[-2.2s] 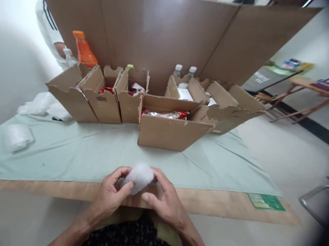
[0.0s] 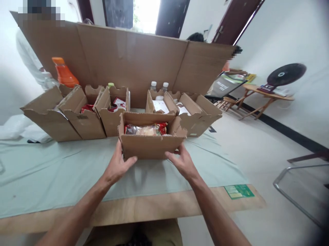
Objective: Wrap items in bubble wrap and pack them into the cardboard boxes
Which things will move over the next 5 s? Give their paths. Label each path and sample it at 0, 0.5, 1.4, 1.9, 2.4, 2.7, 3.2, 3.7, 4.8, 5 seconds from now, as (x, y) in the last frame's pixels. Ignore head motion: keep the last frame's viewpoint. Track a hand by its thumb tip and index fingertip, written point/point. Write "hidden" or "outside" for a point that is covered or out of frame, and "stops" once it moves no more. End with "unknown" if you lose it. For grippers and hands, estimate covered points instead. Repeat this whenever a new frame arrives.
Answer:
bubble wrap piece: (169, 140) (174, 137) (143, 128) (145, 121) (142, 102) stops
cardboard box with rice cracker pack: (151, 139) (149, 135) (127, 145) (135, 134) (139, 99) stops
cardboard box with maroon and white pouch: (114, 109) (114, 109) (114, 109) (114, 109) (114, 109) (114, 109) (114, 109) (104, 122) (152, 132) (148, 131)
left hand: (137, 156)/(128, 135) (126, 164)/(114, 139) (133, 208)/(126, 181) (146, 192)/(143, 165) (147, 170)/(153, 157) (139, 206)/(150, 190) (146, 208)/(149, 189) (131, 192)/(137, 187) (128, 162)/(123, 143) (125, 192)/(132, 173)
right hand: (167, 151)/(170, 143) (168, 157)/(172, 149) (149, 136)/(148, 125) (156, 134)/(149, 130) (158, 136)/(151, 136) (145, 141)/(142, 139) (126, 126)/(126, 117) (120, 133)/(119, 135) (165, 153)/(167, 147) (164, 159)/(165, 154)

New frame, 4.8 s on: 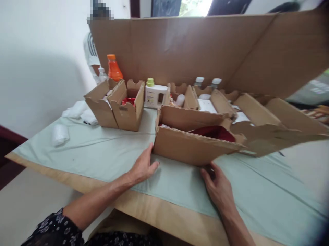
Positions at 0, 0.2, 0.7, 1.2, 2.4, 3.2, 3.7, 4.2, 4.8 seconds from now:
bubble wrap piece: (61, 135) (61, 135) (62, 132) (155, 172) (170, 193) (167, 181) (174, 184) (172, 188) (159, 210)
left hand: (156, 162)/(154, 141) (149, 193)/(158, 175) (66, 137)/(55, 131) (140, 175)/(143, 160) (149, 173)/(151, 173) (155, 190)/(162, 177) (157, 197)/(164, 181) (146, 180)/(145, 179) (158, 190)/(166, 179)
right hand: (203, 166)/(204, 159) (199, 172)/(200, 165) (198, 171)/(200, 165) (171, 194)/(180, 170) (189, 197)/(186, 193) (179, 187)/(173, 174) (210, 200)/(206, 188) (200, 193)/(198, 193) outside/(165, 235)

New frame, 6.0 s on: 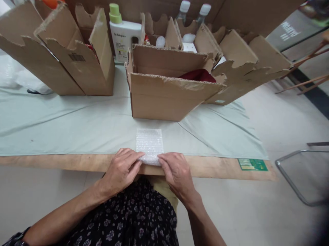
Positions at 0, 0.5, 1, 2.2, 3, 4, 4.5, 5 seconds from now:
cardboard box with maroon and white pouch: (170, 85) (170, 85) (170, 85) (171, 84) (168, 82) (148, 121) (173, 116) (103, 95)
bubble wrap piece: (150, 147) (148, 143) (149, 145) (197, 91) (164, 101) (148, 130) (167, 129) (126, 98)
left hand: (139, 159)/(146, 154) (137, 145)/(140, 138) (144, 157)/(145, 147) (138, 110)/(145, 104) (138, 112)/(145, 103) (123, 149)/(113, 122) (142, 155)/(121, 122) (129, 161)/(113, 139)
right hand: (162, 159)/(158, 156) (156, 154)/(151, 146) (159, 153)/(153, 151) (212, 73)/(205, 79) (174, 93)/(172, 97) (180, 144)/(182, 127) (195, 132)/(198, 120) (134, 76)/(135, 62)

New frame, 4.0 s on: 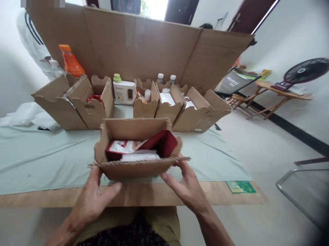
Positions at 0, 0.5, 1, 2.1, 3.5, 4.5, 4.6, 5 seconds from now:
cardboard box with maroon and white pouch: (139, 150) (157, 146) (107, 133) (120, 91) stops
bubble wrap piece: (140, 157) (156, 156) (122, 131) (130, 96) stops
cardboard box with red snack bag: (94, 103) (94, 103) (94, 103) (94, 103) (110, 147) (145, 123) stops
left hand: (119, 176)/(111, 152) (135, 181)/(119, 152) (123, 190)/(111, 167) (131, 145)/(131, 134) (78, 172)/(69, 158) (114, 169)/(119, 155) (91, 163)/(94, 156) (52, 125)/(41, 118)
right hand: (164, 168)/(165, 154) (175, 157)/(178, 147) (129, 119)/(130, 109) (137, 126)/(132, 129) (157, 149)/(157, 135) (160, 154)/(162, 146) stops

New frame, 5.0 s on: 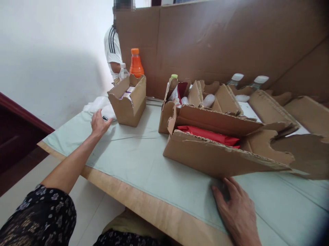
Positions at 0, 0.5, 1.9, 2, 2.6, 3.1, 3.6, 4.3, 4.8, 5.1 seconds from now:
bubble wrap piece: (108, 112) hidden (199, 217) (214, 219) (215, 210) (201, 199) (198, 205) outside outside outside
right hand: (214, 185)/(217, 178) (216, 185)/(218, 177) (235, 227)/(229, 217) (269, 244)/(257, 229) (256, 234)/(266, 221) outside/(276, 240) (241, 216)/(239, 215) outside outside outside

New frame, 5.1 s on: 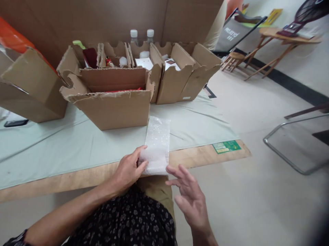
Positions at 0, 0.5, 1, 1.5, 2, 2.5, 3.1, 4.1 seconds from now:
bubble wrap piece: (156, 147) (158, 145) (157, 147) (159, 149) (161, 152) (150, 160) (188, 89) (83, 91)
left hand: (145, 161)/(147, 148) (148, 156)/(149, 137) (143, 160)/(147, 153) (143, 157)/(149, 150) (148, 158)/(147, 150) (143, 158)/(143, 147) (96, 123)/(102, 117) (96, 123)/(102, 116)
right hand: (176, 192)/(177, 165) (164, 172)/(158, 165) (166, 167)/(168, 157) (164, 160)/(161, 153) (165, 154)/(164, 147) (157, 163)/(154, 156) (176, 105)/(181, 93) (80, 95)/(93, 98)

